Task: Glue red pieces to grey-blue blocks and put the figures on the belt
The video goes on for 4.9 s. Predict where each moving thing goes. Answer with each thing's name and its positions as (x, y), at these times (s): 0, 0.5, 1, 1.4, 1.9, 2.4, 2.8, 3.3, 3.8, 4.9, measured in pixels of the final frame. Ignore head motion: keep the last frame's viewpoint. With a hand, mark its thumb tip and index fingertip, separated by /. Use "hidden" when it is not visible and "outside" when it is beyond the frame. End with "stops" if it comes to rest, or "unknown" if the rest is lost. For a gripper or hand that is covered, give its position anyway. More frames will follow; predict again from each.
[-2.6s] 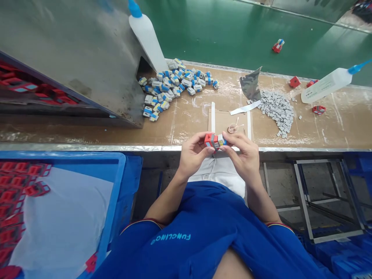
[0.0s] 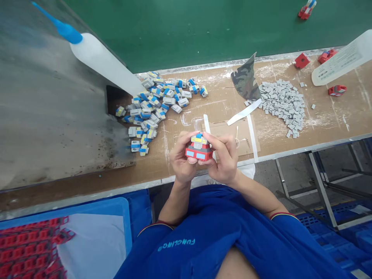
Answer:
red toy cab piece: (199, 153) (199, 152) (199, 153) (203, 156) (206, 158) (205, 159) (201, 161) stops
grey-blue block with yellow stripe: (199, 139) (199, 140) (199, 140) (207, 146) (210, 149) (210, 150) (206, 152) stops
left hand: (193, 162)/(198, 134) (196, 160)/(196, 133) (196, 162)/(196, 136) (193, 160)/(204, 141) (198, 158)/(205, 136) (198, 161)/(204, 142) (192, 160)/(202, 145) (193, 162)/(201, 145) (192, 161)/(201, 142) (193, 160)/(202, 141)
right hand: (197, 163)/(200, 132) (203, 160)/(202, 129) (198, 163)/(201, 132) (188, 165)/(192, 130) (192, 162)/(194, 137) (190, 166)/(194, 136) (187, 169)/(189, 139) (189, 169)/(192, 140) (185, 169)/(189, 138) (188, 166)/(190, 142)

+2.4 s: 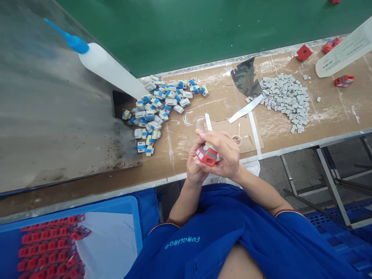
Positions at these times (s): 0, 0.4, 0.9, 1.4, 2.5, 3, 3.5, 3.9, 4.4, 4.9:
red toy cab piece: (207, 156) (203, 158) (204, 158) (202, 157) (203, 156) (201, 159) (200, 159) (199, 153) stops
grey-blue block with yellow stripe: (211, 146) (208, 148) (209, 148) (206, 148) (207, 148) (205, 150) (204, 150) (203, 144) stops
right hand: (193, 163)/(194, 134) (189, 165)/(190, 136) (191, 166)/(193, 137) (188, 166)/(190, 135) (190, 164)/(191, 140) (190, 164)/(188, 142) (187, 167)/(186, 142) (186, 160)/(186, 132) (182, 158)/(186, 128) (182, 159)/(186, 132)

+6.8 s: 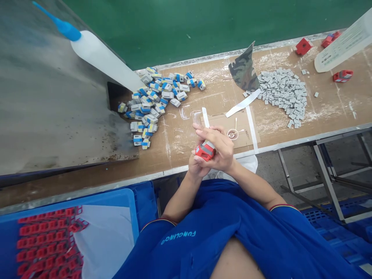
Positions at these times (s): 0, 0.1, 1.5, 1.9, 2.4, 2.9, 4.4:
red toy cab piece: (205, 152) (205, 152) (202, 151) (198, 149) (199, 149) (200, 152) (178, 120)
grey-blue block with yellow stripe: (209, 144) (210, 145) (209, 143) (201, 137) (201, 138) (202, 141) (176, 116)
left hand: (192, 149)/(209, 133) (194, 150)/(211, 136) (197, 152)/(206, 138) (200, 156)/(197, 133) (204, 156)/(196, 133) (203, 158)/(196, 137) (172, 116)/(175, 112)
right hand: (191, 159)/(191, 133) (192, 157)/(193, 132) (191, 163)/(192, 129) (198, 159)/(198, 129) (204, 154)/(199, 132) (207, 157)/(200, 136) (265, 126)/(263, 134)

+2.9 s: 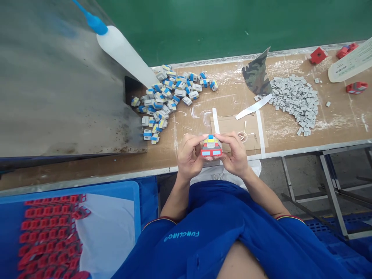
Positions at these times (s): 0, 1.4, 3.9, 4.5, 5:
red toy cab piece: (212, 150) (191, 117) (234, 17) stops
grey-blue block with yellow stripe: (211, 140) (189, 110) (241, 19) stops
red toy cab piece: hidden hidden hidden (210, 166) (233, 157)
left hand: (212, 157)/(207, 136) (186, 113)/(187, 110) outside (209, 168)/(215, 147) (233, 167)/(236, 150)
right hand: (217, 156)/(212, 135) (274, 131)/(271, 139) (274, 131)/(273, 135) (276, 145)/(273, 142) (234, 165)/(238, 149)

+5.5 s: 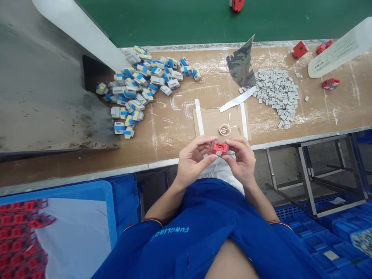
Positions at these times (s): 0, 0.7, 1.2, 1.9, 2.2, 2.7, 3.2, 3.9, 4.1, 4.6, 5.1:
red toy cab piece: (219, 147) (217, 154) (215, 151) (214, 148) (215, 147) (214, 144) (211, 142) stops
left hand: (219, 159)/(216, 140) (215, 167)/(212, 151) (220, 164)/(217, 141) (214, 157)/(213, 142) (215, 156)/(214, 142) (218, 154)/(214, 141) (214, 146)/(211, 138) (214, 146)/(211, 137) (214, 146)/(211, 137) (213, 146)/(212, 137) (213, 139)/(215, 137)
right hand: (221, 156)/(224, 142) (226, 152)/(220, 146) (225, 149)/(219, 143) (213, 157)/(215, 139) (215, 155)/(216, 142) (224, 149)/(224, 140) (232, 127)/(230, 124) (229, 124)/(229, 127) (228, 125)/(229, 128) (239, 123)/(240, 124) (232, 136)/(233, 133)

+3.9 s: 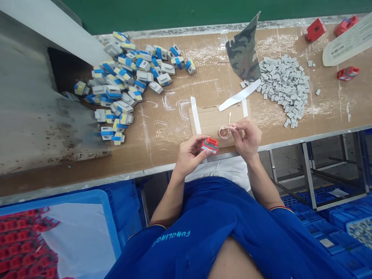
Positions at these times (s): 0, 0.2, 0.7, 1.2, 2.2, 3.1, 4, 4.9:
red toy cab piece: (210, 145) (210, 145) (211, 146) (210, 145) (210, 145) (210, 146) (204, 143) (203, 143)
cotton swab: (229, 128) (229, 128) (236, 127) (229, 142) (220, 143) (220, 146) (227, 137) (227, 137)
small grey tile: hidden hidden hidden hidden hidden hidden (291, 124) (276, 130)
left hand: (214, 152)/(210, 140) (214, 151)/(210, 140) (213, 151)/(212, 140) (212, 145)/(214, 140) (212, 146)/(214, 140) (212, 146)/(214, 140) (201, 145)/(206, 133) (201, 146)/(203, 131)
right hand: (230, 128)/(230, 130) (229, 128)/(230, 131) (241, 126)/(242, 126) (233, 142)/(235, 139) (220, 145)/(217, 144) (222, 148)/(219, 149) (292, 124)/(292, 124) (279, 130)/(273, 126)

